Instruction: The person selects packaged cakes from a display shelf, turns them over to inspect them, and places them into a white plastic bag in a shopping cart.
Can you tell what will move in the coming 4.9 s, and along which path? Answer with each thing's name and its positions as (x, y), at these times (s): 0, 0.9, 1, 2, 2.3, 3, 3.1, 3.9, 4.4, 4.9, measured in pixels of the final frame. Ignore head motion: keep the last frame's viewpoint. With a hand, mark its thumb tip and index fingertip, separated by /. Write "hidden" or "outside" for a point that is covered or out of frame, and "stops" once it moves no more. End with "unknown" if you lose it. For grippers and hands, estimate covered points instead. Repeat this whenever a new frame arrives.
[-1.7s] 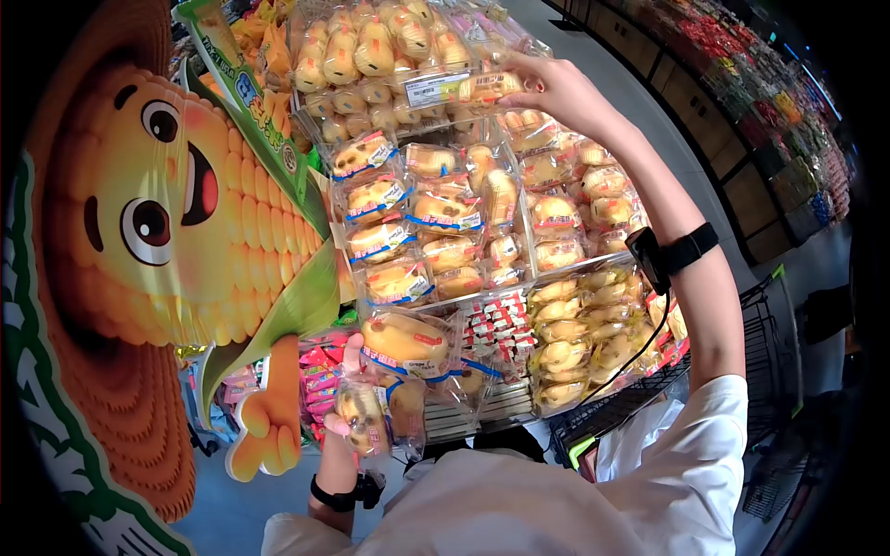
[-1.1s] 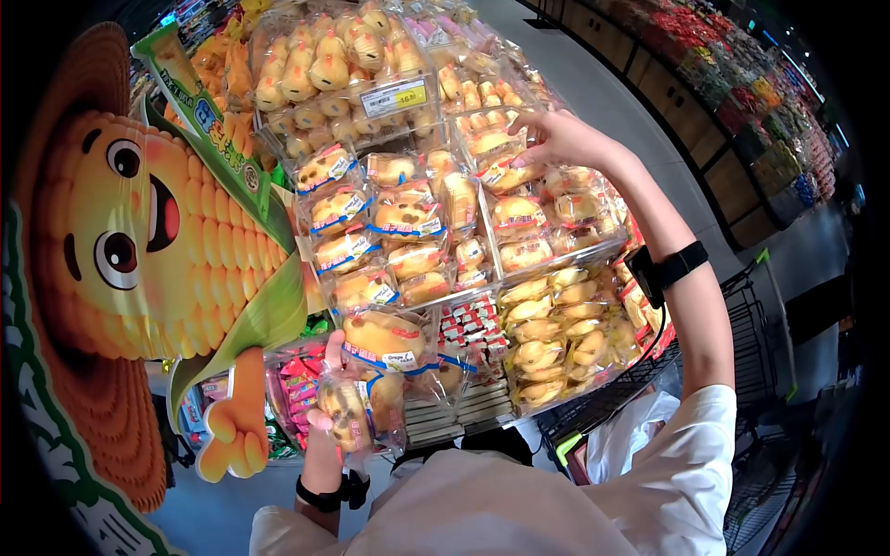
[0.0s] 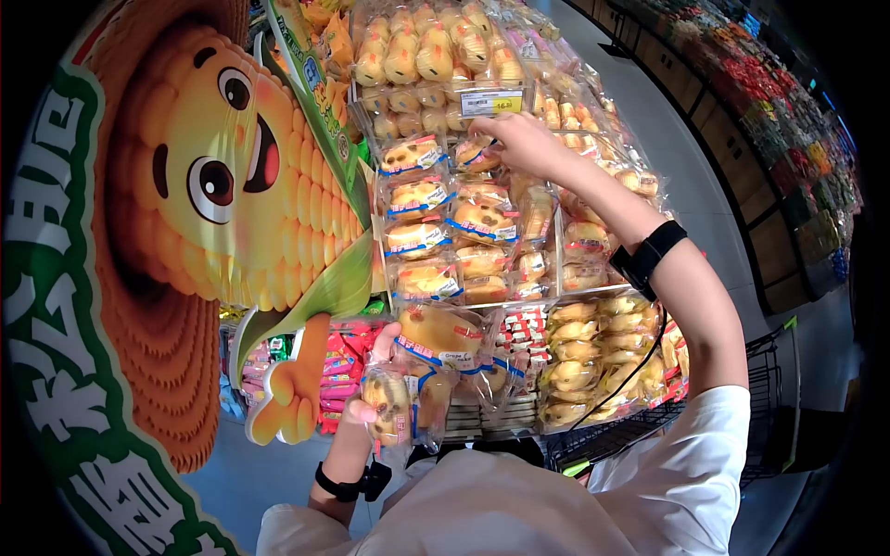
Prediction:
wrapped raisin cake with blue label: (477, 154) (497, 146) (510, 145) (497, 156) (472, 151) (479, 157) stops
wrapped cake with red label: (522, 177) (522, 177) (522, 177) (522, 177) (522, 177) (522, 177) (522, 177) (524, 163) (564, 122) (580, 151)
wrapped raisin cake with blue label: (494, 375) (498, 385) (504, 384) (509, 374) (503, 375) (504, 377) (505, 378) (511, 373) (511, 376) (520, 361)
wrapped raisin cake with blue label: (441, 334) (454, 340) (450, 339) (464, 326) (460, 326) (464, 330) (466, 330) (475, 333) (474, 328) (476, 303)
wrapped raisin cake with blue label: (432, 399) (441, 404) (438, 405) (450, 390) (446, 390) (450, 395) (451, 396) (459, 394) (459, 390) (463, 375)
wrapped raisin cake with blue label: (388, 404) (395, 407) (392, 409) (403, 392) (400, 395) (402, 398) (404, 397) (414, 397) (413, 395) (415, 383)
left hand: (369, 402)/(399, 312) (378, 404)/(410, 317) (377, 404)/(408, 318) (392, 393)/(423, 305) (381, 398)/(411, 309) (376, 400)/(406, 312) (379, 399)/(410, 313) (396, 399)/(428, 312) (400, 393)/(431, 309) (404, 382)/(436, 293)
right hand: (489, 153)/(475, 131) (516, 122)/(526, 118) (527, 122)/(531, 119) (501, 179)/(501, 137) (479, 164)/(473, 131) (507, 159)/(505, 133) (527, 156)/(530, 146) (537, 153)/(537, 140) (577, 109)/(597, 110) (607, 154)/(628, 158)

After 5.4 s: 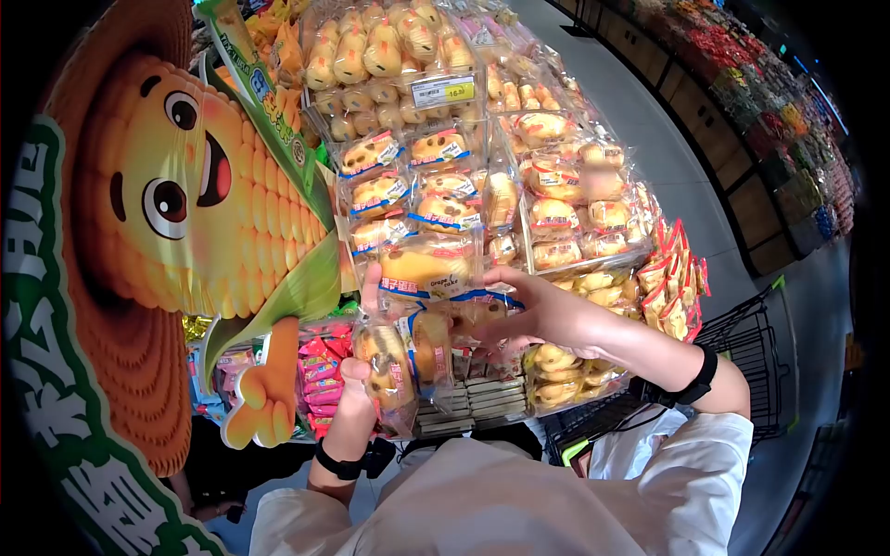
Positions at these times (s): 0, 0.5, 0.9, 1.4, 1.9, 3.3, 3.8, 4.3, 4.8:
wrapped raisin cake with blue label: (485, 314) (503, 112) (478, 125) hidden hidden hidden (484, 146) stops
wrapped raisin cake with blue label: (426, 268) (409, 274) (385, 284) (424, 280) (416, 283) (414, 283) (440, 279) (437, 283) (431, 282)
wrapped raisin cake with blue label: (430, 347) (412, 351) (393, 358) (426, 352) (425, 352) (422, 353) (443, 353) (435, 356) (431, 354)
wrapped raisin cake with blue label: (384, 364) (369, 369) (354, 378) (382, 369) (380, 368) (378, 374) (397, 368) (393, 370) (390, 368)
left hand: (358, 359)/(377, 261) (339, 368)/(345, 269) (320, 377)/(332, 287) (360, 369)/(378, 280) (359, 368)/(373, 280) (362, 370)/(376, 280) (383, 364)/(401, 274) (381, 365)/(396, 280) (375, 363)/(392, 278)
right hand: (486, 325)/(475, 288) (503, 132)/(510, 88) (485, 132)/(484, 111) (452, 149)/(445, 137) (438, 152)/(421, 141) (434, 151)/(423, 127) (507, 193)/(481, 175) (504, 188)/(489, 168) (517, 199)/(514, 167)

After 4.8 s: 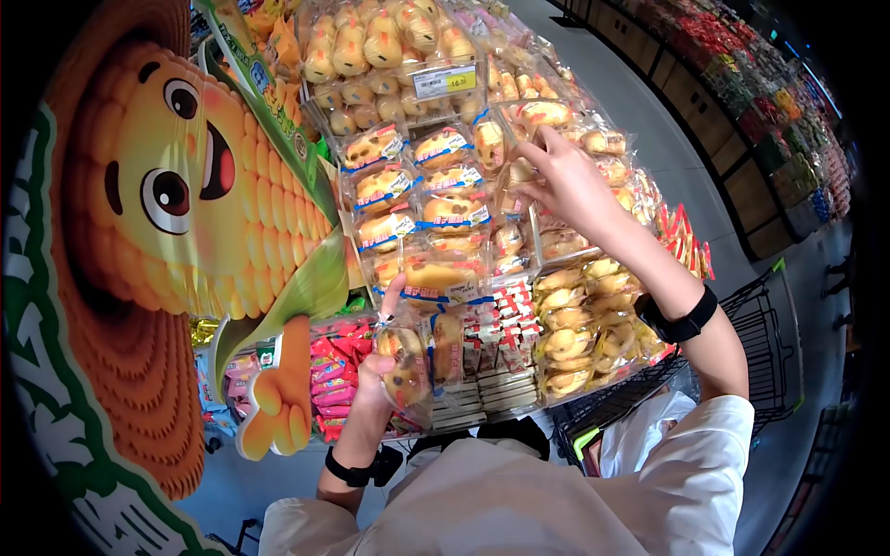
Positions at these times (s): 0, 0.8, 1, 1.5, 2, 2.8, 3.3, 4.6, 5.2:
wrapped raisin cake with blue label: (513, 190) (552, 259) (577, 201) (499, 173) (502, 172) (500, 166) (504, 174) stops
wrapped raisin cake with blue label: (444, 274) (453, 252) (431, 251) (437, 258) (434, 257) (421, 253) (408, 250) (464, 297) (475, 291)
wrapped raisin cake with blue label: (446, 347) (451, 318) (439, 317) (444, 324) (439, 324) (428, 316) (417, 315) (456, 370) (475, 349)
wrapped raisin cake with blue label: (405, 364) (408, 337) (400, 338) (403, 345) (400, 345) (390, 341) (380, 341) (407, 373) (433, 363)
left hand: (391, 360)/(401, 272) (382, 319)/(402, 245) (378, 324)/(382, 243) (386, 334)/(385, 253) (381, 338)/(385, 253) (365, 331)/(362, 251) (354, 333)/(358, 248) (392, 368)/(413, 277) (434, 374)/(448, 281)
right hand: (526, 187)/(522, 155) (593, 262)/(568, 240) (584, 217)/(592, 192) (504, 161)/(508, 143) (510, 176)/(515, 162) (501, 190)/(494, 170) (490, 221)/(479, 195) (469, 222)/(449, 197) (502, 302)/(502, 261)

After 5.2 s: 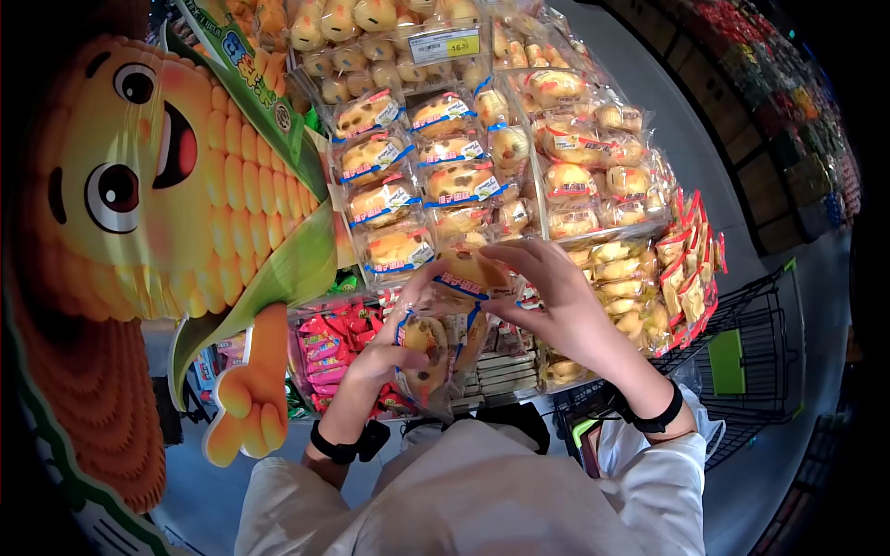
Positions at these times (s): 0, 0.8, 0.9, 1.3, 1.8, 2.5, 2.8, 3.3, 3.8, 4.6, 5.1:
wrapped raisin cake with blue label: (470, 275) (458, 228) (460, 226) stops
wrapped raisin cake with blue label: (469, 338) (422, 327) (423, 320) (424, 317) (482, 280) (557, 261) (562, 193) (517, 187) stops
wrapped raisin cake with blue label: (423, 352) (375, 345) (378, 335) (383, 334) (445, 313) (476, 335) (473, 316) (464, 310) (479, 304) (539, 222) (527, 232)
left hand: (422, 365)/(443, 261) (373, 343)/(392, 256) (373, 327)/(389, 251) (380, 332)/(404, 257) (434, 296)/(448, 263) (489, 354)/(510, 263) (482, 319)/(488, 246) (478, 302)/(476, 242) (483, 291)/(487, 249) (504, 213)/(532, 181) (504, 242)/(539, 204)
right hand: (500, 289)/(501, 243) (487, 241)/(453, 213) (488, 243)/(453, 214) (501, 254)/(488, 230) (487, 308)/(488, 267) (576, 277)/(586, 222) (565, 197)/(596, 155) (519, 181)/(526, 170) (538, 288)/(537, 276) (538, 249)/(564, 224) (519, 252)/(540, 220)

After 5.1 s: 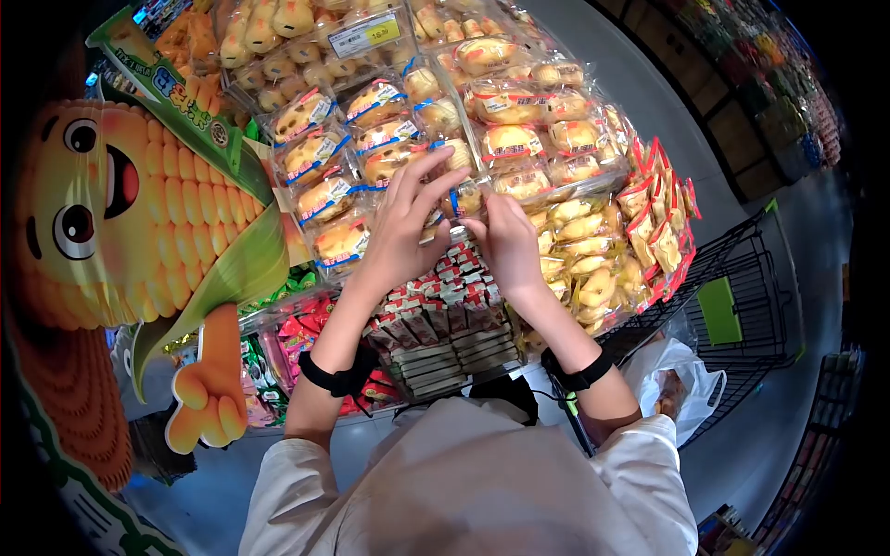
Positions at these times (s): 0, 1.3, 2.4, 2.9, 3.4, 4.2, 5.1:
white plastic bag: (672, 388) (672, 388) (672, 388) (672, 388) (672, 388) (682, 409) (658, 402)
left hand: (443, 215)/(468, 169) (462, 233)/(457, 164) (419, 229)/(402, 195) (430, 227)/(425, 193) (495, 337)/(497, 307) (665, 444)/(669, 439) (642, 420)/(646, 412)
right hand: (465, 223)/(482, 187) (489, 238)/(506, 199) (464, 223)/(458, 190) (449, 207)/(437, 180) (528, 357)/(543, 337) (662, 441)/(664, 437) (662, 413)/(667, 404)

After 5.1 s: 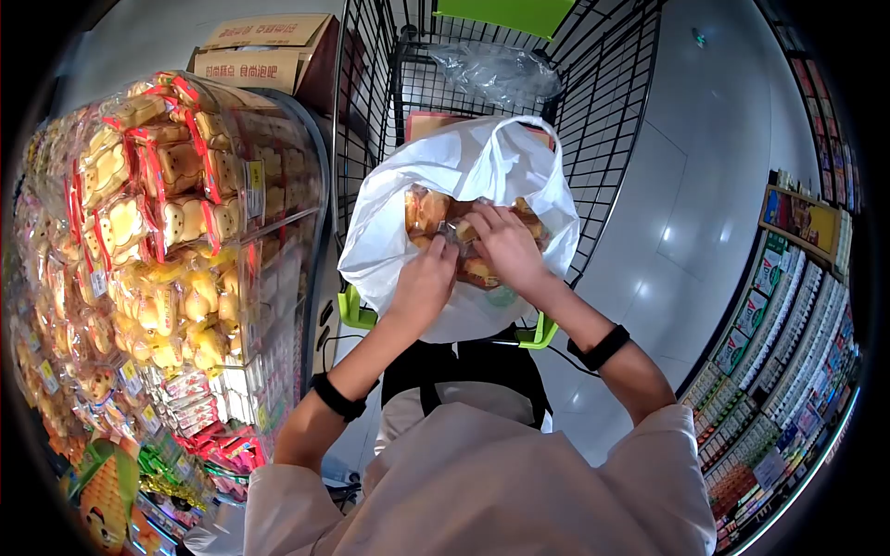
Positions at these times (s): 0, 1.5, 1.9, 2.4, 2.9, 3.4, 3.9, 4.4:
white plastic bag: (459, 222) (495, 209) (500, 232) (473, 228) (478, 210) (482, 213) (500, 229) (460, 253)
wrapped golden cake with barcode: (476, 229) (620, 174) (627, 215) (592, 221) (610, 195) (615, 186) (648, 213) (596, 329)
left hand: (450, 272)/(447, 256) (488, 154)/(491, 132) (458, 332)/(465, 313) (403, 273)/(411, 229) (433, 214)/(428, 180) (445, 195)/(441, 179) (498, 199)/(509, 191) (442, 329)/(456, 295)
right hand: (480, 233)/(474, 215) (617, 162)/(617, 149) (638, 201)/(636, 184) (594, 203)/(593, 189) (623, 174)/(609, 163) (632, 167)/(618, 155) (656, 199)/(660, 178) (583, 327)/(606, 276)

